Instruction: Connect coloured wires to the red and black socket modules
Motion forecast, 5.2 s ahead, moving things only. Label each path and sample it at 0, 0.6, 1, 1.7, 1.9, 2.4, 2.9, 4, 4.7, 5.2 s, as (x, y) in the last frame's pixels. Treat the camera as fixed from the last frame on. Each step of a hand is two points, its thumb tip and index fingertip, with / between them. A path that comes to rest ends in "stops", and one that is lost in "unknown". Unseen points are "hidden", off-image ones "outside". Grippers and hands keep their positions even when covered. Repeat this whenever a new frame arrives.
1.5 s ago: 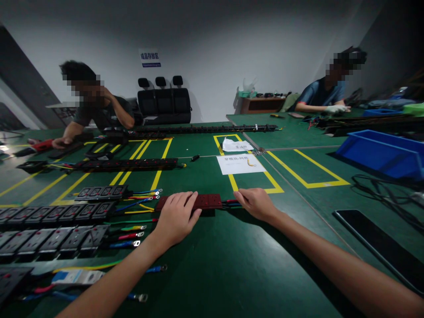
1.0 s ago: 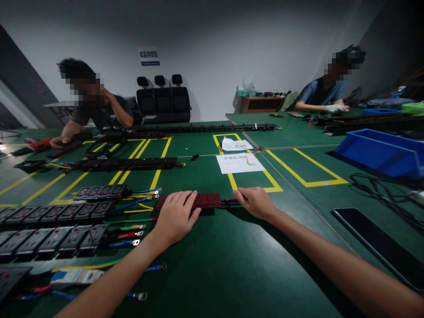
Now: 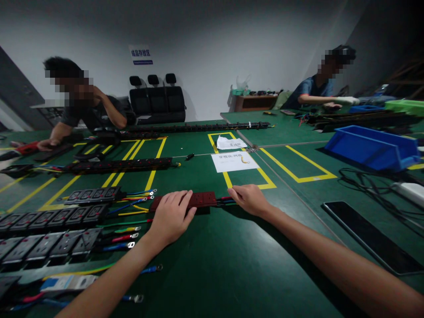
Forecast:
right hand: (229, 190)/(238, 202) (228, 190)/(237, 202) (228, 190)/(237, 202) (229, 190)/(237, 201) (229, 190)/(237, 201) (230, 188)/(236, 194) (227, 185)/(236, 185) (227, 184)/(237, 196) stops

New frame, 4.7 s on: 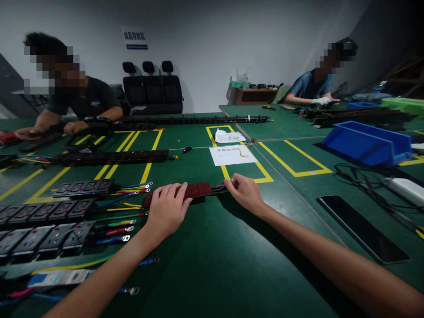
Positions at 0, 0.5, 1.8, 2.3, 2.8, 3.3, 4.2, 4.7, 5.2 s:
right hand: (225, 180)/(235, 189) (226, 182)/(234, 189) (229, 181)/(240, 190) (229, 182)/(241, 190) (237, 177)/(240, 181) (240, 177)/(235, 183) (231, 185)/(240, 181) (230, 182)/(242, 183) (237, 178)/(236, 184)

